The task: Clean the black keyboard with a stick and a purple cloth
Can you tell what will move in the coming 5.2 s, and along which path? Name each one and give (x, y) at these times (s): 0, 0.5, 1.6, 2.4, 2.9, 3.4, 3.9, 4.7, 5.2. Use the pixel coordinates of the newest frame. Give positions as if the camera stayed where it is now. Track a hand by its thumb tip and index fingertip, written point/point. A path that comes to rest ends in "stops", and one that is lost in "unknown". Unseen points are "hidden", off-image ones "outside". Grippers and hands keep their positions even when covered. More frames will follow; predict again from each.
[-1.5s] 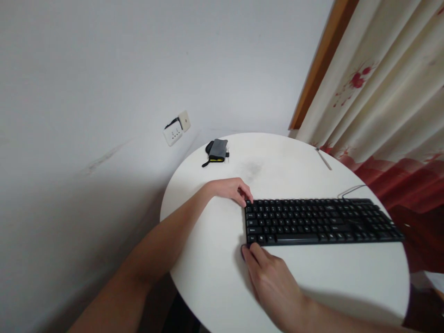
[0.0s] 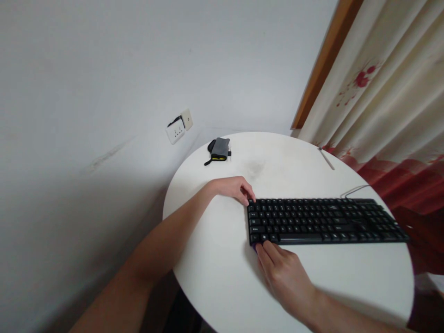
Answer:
purple cloth: (255, 248) (248, 259) (256, 204) (269, 197) (250, 238) (260, 208) (271, 215) (267, 213) (251, 234)
right hand: (264, 255)/(256, 252) (249, 273)/(239, 265) (259, 205)/(254, 208) (272, 199)/(264, 196) (256, 241)/(247, 243) (265, 210)/(257, 209) (270, 208)/(260, 206) (271, 211)/(260, 207) (258, 237)/(251, 241)

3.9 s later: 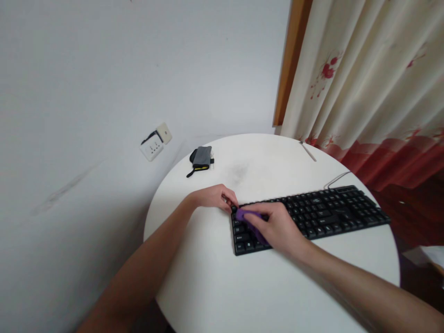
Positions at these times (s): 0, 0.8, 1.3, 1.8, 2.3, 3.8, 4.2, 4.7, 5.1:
purple cloth: (250, 223) (245, 221) (234, 245) (263, 197) (242, 215) (237, 233) (256, 198) (240, 222) (253, 201)
right hand: (247, 216)/(238, 215) (249, 219)/(237, 217) (241, 248)/(235, 253) (263, 197)/(256, 196) (247, 214)/(241, 216) (240, 233)/(231, 235) (258, 200)/(254, 201) (246, 220)/(238, 222) (257, 205)/(252, 207)

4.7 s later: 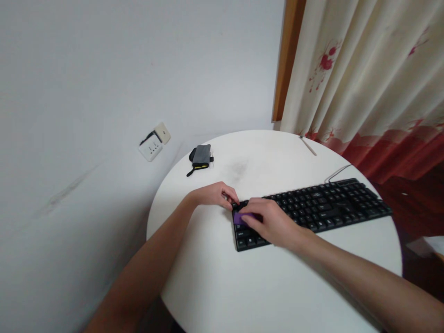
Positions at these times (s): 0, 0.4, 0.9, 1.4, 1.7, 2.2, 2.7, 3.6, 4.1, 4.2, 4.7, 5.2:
purple cloth: (240, 218) (253, 198) (250, 207) (239, 219) (241, 220) (237, 224) (273, 211) (259, 193) (243, 219) (265, 219) (243, 206) (249, 196)
right hand: (245, 216)/(238, 219) (257, 201)/(252, 203) (251, 208)/(243, 210) (243, 227)/(237, 230) (246, 218)/(238, 220) (241, 231)/(235, 233) (263, 191)/(260, 194) (263, 195)/(261, 198) (245, 216)/(238, 219) (256, 196)/(249, 197) (247, 209)/(241, 211) (255, 196)/(248, 195)

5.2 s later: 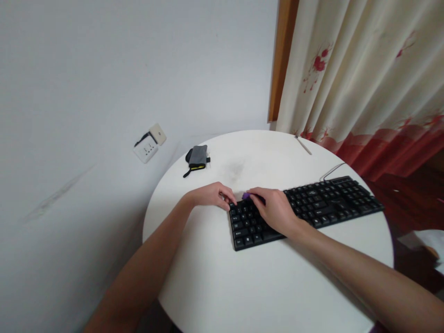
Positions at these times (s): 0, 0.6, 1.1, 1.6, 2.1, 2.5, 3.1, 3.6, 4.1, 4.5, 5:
purple cloth: (247, 196) (241, 200) (259, 193) (253, 216) (270, 192) (239, 216) (265, 190) (231, 244) (258, 188) (234, 235) (256, 189)
right hand: (253, 196)/(246, 195) (245, 200)/(238, 203) (261, 190)/(257, 193) (239, 227)/(228, 228) (269, 179)/(261, 178) (244, 218)/(236, 221) (261, 188)/(255, 190) (234, 245)/(227, 250) (261, 190)/(255, 192) (237, 233)/(232, 238) (261, 187)/(255, 188)

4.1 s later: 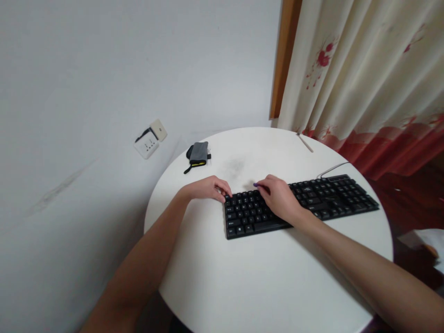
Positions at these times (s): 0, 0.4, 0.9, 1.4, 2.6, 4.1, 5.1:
purple cloth: (257, 185) (232, 230) (255, 185) (228, 235) (260, 224) (240, 219) (230, 219)
left hand: (225, 204)/(231, 199) (226, 203)/(231, 199) (225, 203)/(231, 199) (225, 204)/(231, 199) (226, 204)/(231, 199) (226, 204)/(231, 199) (222, 195)/(225, 194)
right hand: (259, 187)/(254, 188) (235, 228)/(230, 233) (260, 184)/(254, 184) (228, 246)/(220, 251) (246, 205)/(241, 208) (242, 218)/(238, 222) (236, 228)/(231, 231)

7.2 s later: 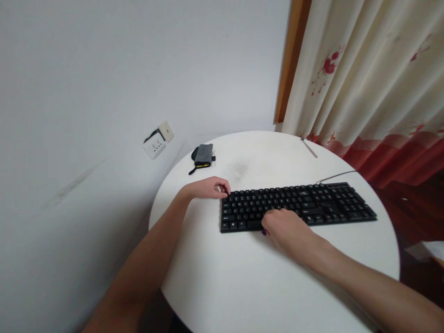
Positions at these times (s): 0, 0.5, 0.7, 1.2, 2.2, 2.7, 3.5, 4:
purple cloth: (264, 231) (262, 265) (270, 231) (270, 200) (248, 203) (281, 201) (259, 238) hidden
right hand: (270, 228)/(269, 233) (251, 233)/(246, 237) (276, 226)/(271, 231) (268, 186)/(263, 187) (253, 202)/(248, 205) (274, 181)/(270, 183) (244, 222)/(239, 225) (269, 190)/(265, 193)

